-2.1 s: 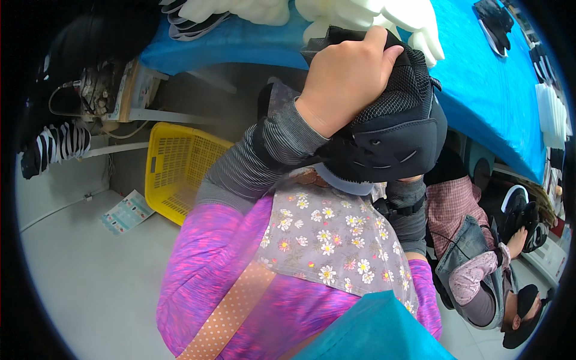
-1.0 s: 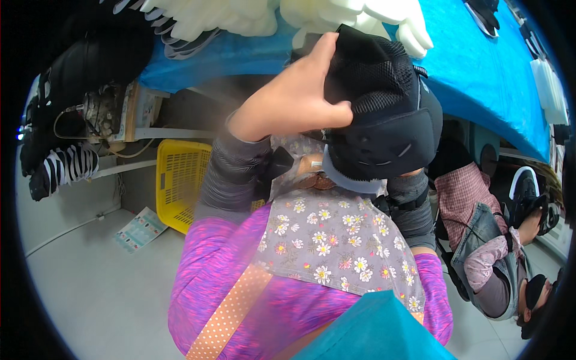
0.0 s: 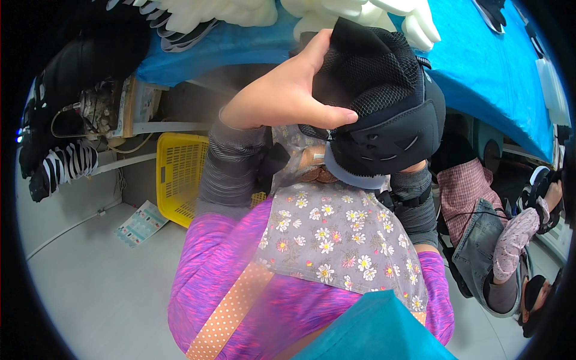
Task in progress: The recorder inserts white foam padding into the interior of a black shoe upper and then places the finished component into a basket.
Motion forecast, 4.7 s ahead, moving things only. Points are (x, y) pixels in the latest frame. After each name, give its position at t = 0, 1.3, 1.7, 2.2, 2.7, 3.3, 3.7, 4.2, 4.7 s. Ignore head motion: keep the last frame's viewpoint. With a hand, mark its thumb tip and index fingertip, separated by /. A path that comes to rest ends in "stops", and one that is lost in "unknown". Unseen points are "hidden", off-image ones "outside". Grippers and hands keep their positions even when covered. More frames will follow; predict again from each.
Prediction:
black shoe upper: (381, 106) (378, 107) (366, 101) (370, 129) (438, 171) (417, 186) (416, 184) (410, 179) (411, 180)
left hand: (350, 122)/(345, 26) (351, 124)/(338, 29) (326, 93)/(323, 46) (341, 88)/(329, 70) (456, 78)/(445, 62) (423, 132)/(407, 125) (436, 138)/(428, 132) (423, 136)/(407, 130) (429, 129)/(410, 120)
right hand: (370, 123)/(378, 87) (367, 122)/(381, 88) (358, 119)/(372, 83) (369, 128)/(383, 90) (397, 147)/(418, 114) (397, 185)/(417, 160) (388, 192)/(404, 168) (380, 192)/(393, 168) (376, 187)/(386, 164)

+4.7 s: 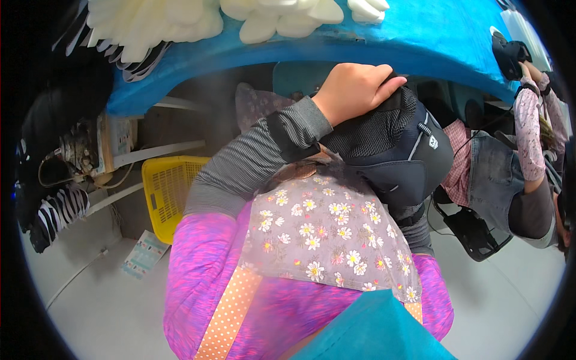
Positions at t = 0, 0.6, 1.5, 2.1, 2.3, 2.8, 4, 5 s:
black shoe upper: (394, 148) (394, 147) (395, 136) (401, 134) (398, 132) (395, 138) (408, 147) (386, 144)
left hand: (400, 88)/(378, 84) (395, 89)/(370, 92) (371, 95)/(366, 73) (388, 153)/(378, 121) (385, 156)/(376, 134) (384, 167)/(382, 151) (374, 113)/(387, 103) (358, 103)/(359, 100)
right hand: (357, 165)/(361, 137) (358, 163)/(360, 136) (365, 158)/(363, 137) (361, 148)/(363, 131) (361, 148)/(364, 130) (359, 149)/(363, 129) (384, 146)/(397, 121) (365, 147)/(376, 121)

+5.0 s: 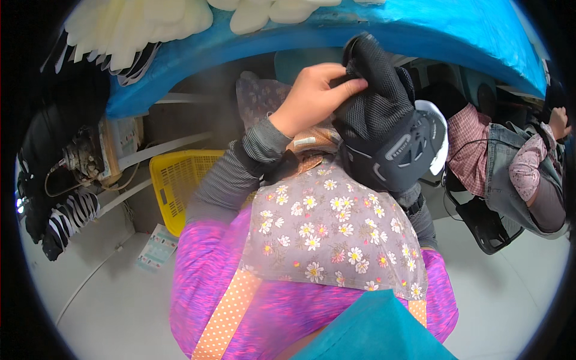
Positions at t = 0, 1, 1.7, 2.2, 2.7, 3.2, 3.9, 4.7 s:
black shoe upper: (389, 130) (375, 133) (371, 132) (375, 135) (382, 138) (390, 141) (393, 151) (388, 144)
left hand: (357, 87)/(358, 84) (361, 86)/(351, 88) (365, 88)/(353, 91) (351, 95)/(341, 97) (358, 96)/(347, 80) (371, 161)/(366, 132) (364, 181)/(367, 160) (356, 181)/(364, 166)
right hand: (366, 134)/(377, 106) (366, 139)/(376, 109) (367, 139)/(379, 108) (370, 145)/(381, 113) (371, 149)/(383, 117) (371, 151)/(383, 118) (376, 159)/(389, 125) (376, 159)/(382, 124)

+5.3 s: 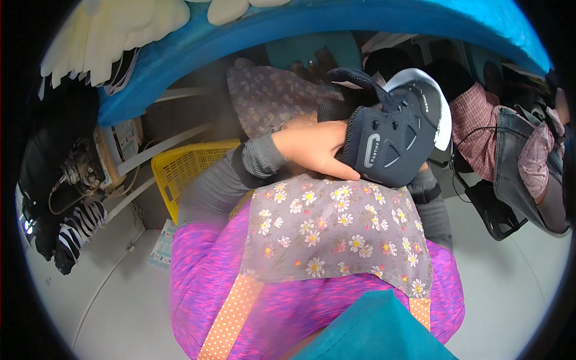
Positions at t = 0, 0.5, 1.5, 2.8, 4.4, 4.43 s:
black shoe upper: (392, 133) (380, 59) (395, 59) (379, 107) stops
left hand: (358, 178)/(375, 148) (301, 65)/(366, 39) (322, 105)/(376, 18) (349, 116)/(372, 109) (361, 91)/(371, 67) (362, 91)/(371, 68)
right hand: (380, 140)/(382, 103) (427, 116)/(444, 81) (397, 126)/(412, 118) (382, 102)/(377, 106) (374, 123)/(370, 117) (374, 123)/(371, 117)

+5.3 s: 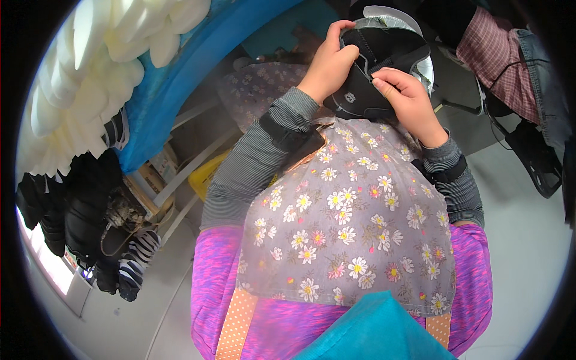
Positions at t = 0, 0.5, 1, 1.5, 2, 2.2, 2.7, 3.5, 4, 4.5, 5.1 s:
black shoe upper: (378, 65) (380, 65) (382, 52) (374, 109) (376, 109) (387, 99) (374, 119) (371, 120) (370, 120) (368, 115) (361, 119)
left hand: (352, 52)/(354, 27) (355, 53)/(356, 29) (374, 42)/outside (346, 103)/(330, 45) (329, 109)/(337, 55) (330, 114)/(344, 60) (334, 108)/(345, 60) (338, 103)/(341, 68) (335, 101)/(346, 69) (318, 94)/(336, 69) (327, 96)/(332, 76)
right hand: (375, 84)/(370, 79) (378, 86)/(372, 83) (371, 72)/(381, 77) (370, 109)/(352, 92) (364, 121)/(364, 116) (356, 131)/(362, 127) (356, 92)/(369, 89) (357, 88)/(369, 87) (355, 92)/(370, 97) (354, 106)/(367, 108) (351, 98)/(369, 96)

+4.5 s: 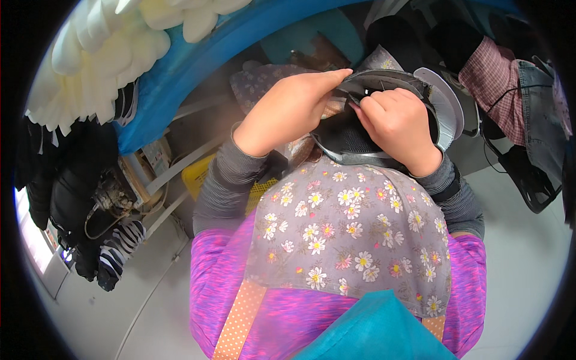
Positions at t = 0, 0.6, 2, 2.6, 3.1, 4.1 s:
black shoe upper: (373, 119) (367, 121) (360, 126) (359, 121) stops
left hand: (329, 94)/(348, 73) (338, 96)/(344, 79) (334, 99)/(352, 85) (336, 100)/(343, 84) (341, 107)/(353, 85) (334, 95)/(361, 80)
right hand: (360, 110)/(373, 112) (359, 101)/(376, 101) (362, 122)/(362, 118) (367, 112)/(377, 94) (373, 114)/(374, 108) (374, 104)/(373, 101)

